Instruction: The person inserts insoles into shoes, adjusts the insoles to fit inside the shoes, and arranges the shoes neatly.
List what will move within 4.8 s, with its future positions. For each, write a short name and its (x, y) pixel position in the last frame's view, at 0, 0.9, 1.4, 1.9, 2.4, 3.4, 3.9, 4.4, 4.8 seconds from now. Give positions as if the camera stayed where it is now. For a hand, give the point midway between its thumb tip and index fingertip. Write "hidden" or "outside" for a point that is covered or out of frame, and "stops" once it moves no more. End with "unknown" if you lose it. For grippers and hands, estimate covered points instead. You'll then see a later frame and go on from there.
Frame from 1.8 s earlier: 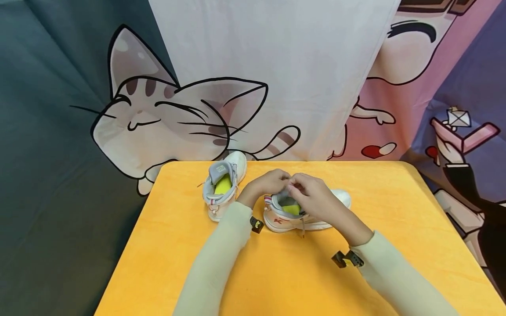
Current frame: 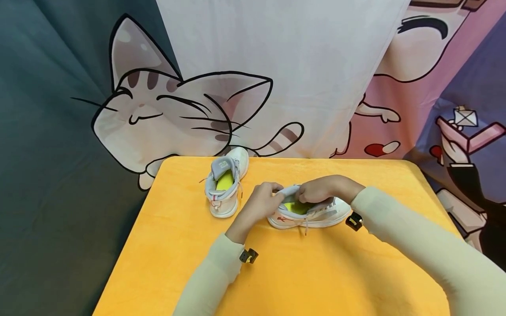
white sneaker: (307, 212) (307, 212) (307, 212) (306, 214) (307, 207) (303, 193) (289, 186) (282, 183) (283, 184)
yellow-green insole: (298, 207) (296, 207) (292, 206) (290, 205) (283, 183) stops
left hand: (285, 192) (284, 192) (284, 191) (285, 188) (291, 187) (286, 188) (277, 190) (271, 185) (271, 187)
right hand: (299, 204) (297, 210) (301, 210) (294, 207) (316, 211) (310, 194) (297, 184) (291, 183) (291, 183)

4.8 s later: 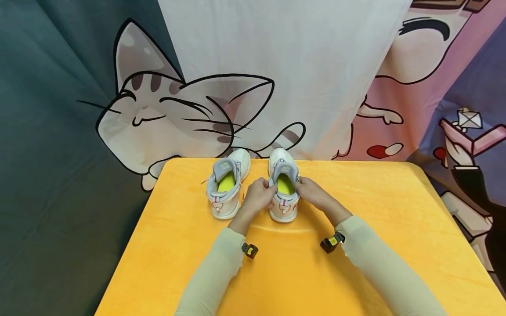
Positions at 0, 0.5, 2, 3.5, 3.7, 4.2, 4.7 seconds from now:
white sneaker: (228, 183) (228, 183) (232, 183) (253, 185) (254, 185) (254, 185) hidden
left hand: (272, 189) (241, 167) (217, 185) (243, 189) stops

